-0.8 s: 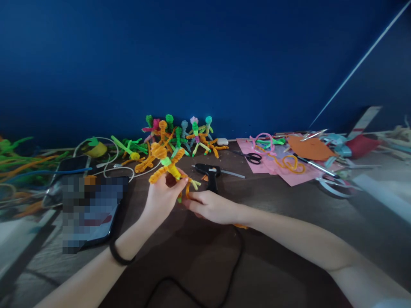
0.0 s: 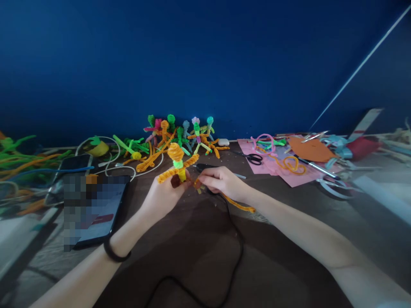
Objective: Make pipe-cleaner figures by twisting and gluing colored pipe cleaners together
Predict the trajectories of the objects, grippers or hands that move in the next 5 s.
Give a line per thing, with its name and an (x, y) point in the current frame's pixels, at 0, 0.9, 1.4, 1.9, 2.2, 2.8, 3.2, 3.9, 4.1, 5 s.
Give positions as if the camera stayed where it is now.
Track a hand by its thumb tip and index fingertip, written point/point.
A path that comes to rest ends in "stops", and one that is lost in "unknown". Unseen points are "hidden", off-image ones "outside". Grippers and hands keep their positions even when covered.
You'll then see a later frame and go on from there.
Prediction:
orange, yellow and green pipe-cleaner figure: (180, 171) (172, 166) (174, 165) (168, 165) (175, 170) (172, 166) (167, 166) (181, 172) (180, 172) (171, 169)
left hand: (191, 181)/(190, 181) (190, 175)/(187, 173) (193, 178)/(186, 175) (186, 174)/(181, 172) (183, 179)/(184, 177) (193, 180)/(185, 177) (190, 175)/(182, 171) (190, 185)/(190, 184) (196, 188)/(192, 186) (187, 176)/(186, 176)
right hand: (199, 178)/(198, 188) (189, 201)/(199, 207) (201, 173)/(206, 183) (191, 199)/(197, 205) (198, 184)/(200, 193) (197, 179)/(202, 190) (195, 188)/(199, 201) (199, 184)/(201, 191) (199, 183)/(202, 186) (194, 199)/(197, 202)

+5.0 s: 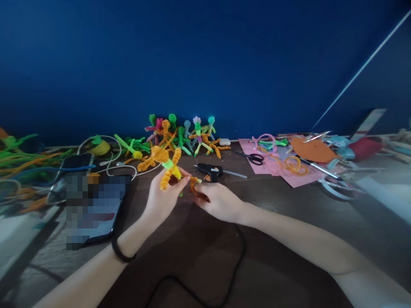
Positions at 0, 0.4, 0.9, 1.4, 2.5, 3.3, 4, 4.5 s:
orange, yellow and green pipe-cleaner figure: (172, 169) (183, 175) (176, 169) (171, 168) (183, 172) (173, 169) (185, 177) (187, 180)
left hand: (188, 177)/(187, 176) (189, 184)/(192, 183) (197, 185)/(190, 183) (195, 177)/(188, 175) (196, 187)/(194, 185) (190, 178)/(188, 177) (195, 189)/(197, 181) (195, 190)/(198, 183)
right hand: (195, 199)/(198, 202) (198, 189)/(198, 193) (198, 178)/(203, 187) (198, 185)/(202, 200) (200, 182)/(202, 189) (190, 197)/(194, 208) (198, 185)/(204, 193) (195, 185)/(201, 194)

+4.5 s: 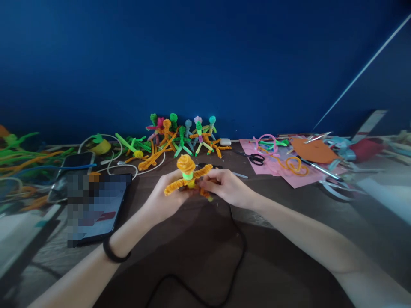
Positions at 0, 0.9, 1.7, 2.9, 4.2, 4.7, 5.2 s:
orange, yellow and green pipe-cleaner figure: (189, 179) (180, 170) (185, 173) (180, 168) (188, 169) (183, 163) (193, 172)
left hand: (196, 189)/(200, 182) (203, 186)/(195, 179) (191, 180)/(191, 178) (197, 181)/(192, 177) (201, 183)/(197, 176) (196, 175)/(192, 173) (195, 180)/(192, 181)
right hand: (197, 184)/(203, 193) (200, 177)/(205, 187) (194, 198)/(200, 204) (199, 181)/(201, 193) (203, 172)/(206, 184) (195, 189)/(199, 201) (190, 207)/(199, 216)

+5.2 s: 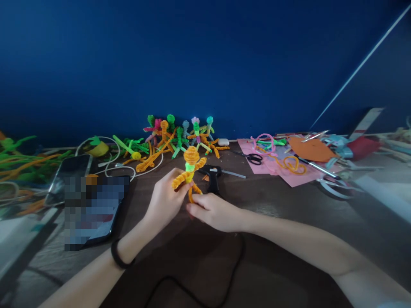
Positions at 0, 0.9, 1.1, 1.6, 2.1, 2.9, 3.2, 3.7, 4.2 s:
orange, yellow and green pipe-cleaner figure: (189, 174) (187, 171) (184, 174) (182, 171) (197, 179) (195, 173) (193, 170) (177, 169) (183, 173)
left hand: (191, 182)/(189, 183) (200, 185)/(195, 179) (196, 183)/(192, 178) (189, 179)/(185, 180) (191, 188)/(192, 193) (202, 190)/(201, 184) (196, 181)/(196, 184) (190, 177)/(187, 177) (194, 181)/(188, 184)
right hand: (186, 209)/(196, 218) (197, 179)/(201, 193) (192, 188)/(200, 202) (188, 193)/(195, 207) (196, 196)/(198, 212) (200, 176)/(203, 189) (198, 181)/(205, 195) (197, 191)/(198, 190) (194, 194)/(198, 198)

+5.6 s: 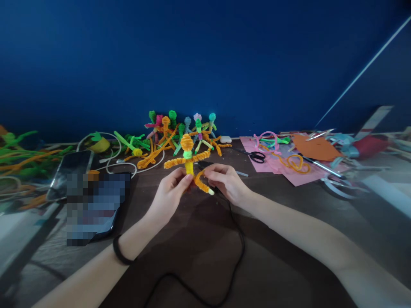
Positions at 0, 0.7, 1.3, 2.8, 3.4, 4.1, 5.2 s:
orange, yellow and green pipe-cleaner figure: (189, 165) (191, 173) (188, 170) (191, 177) (188, 169) (179, 165) (194, 179)
left hand: (196, 175)/(194, 181) (202, 184)/(203, 182) (194, 180)/(193, 178) (201, 190)/(198, 188) (198, 183)/(195, 181) (190, 174)/(186, 175) (205, 190)/(202, 187)
right hand: (203, 173)/(204, 174) (205, 175)/(204, 176) (201, 178)/(199, 176) (205, 180)/(211, 178) (204, 174)/(206, 178) (193, 192)/(200, 208) (204, 172)/(204, 180)

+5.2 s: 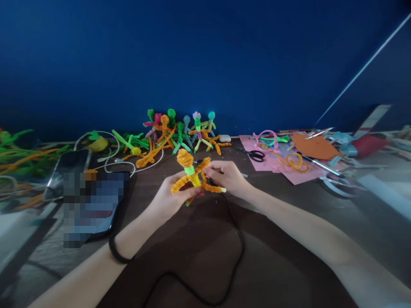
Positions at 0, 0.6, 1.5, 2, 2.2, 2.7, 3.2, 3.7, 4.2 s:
orange, yellow and green pipe-cleaner figure: (193, 177) (175, 166) (188, 170) (193, 173) (194, 174) (186, 167) (185, 167) (176, 165) (187, 168)
left hand: (205, 188)/(201, 185) (193, 176)/(189, 174) (191, 181)/(192, 178) (195, 185)/(197, 180) (199, 187)/(200, 180) (200, 180)/(195, 177) (195, 177)/(193, 174) (188, 174)/(185, 175) (196, 180)/(191, 178)
right hand: (203, 170)/(204, 178) (197, 182)/(200, 191) (199, 188)/(198, 192) (203, 178)/(204, 186) (204, 178)/(205, 184) (198, 178)/(204, 186) (196, 184)/(203, 193) (194, 191)/(193, 191) (200, 185)/(195, 183)

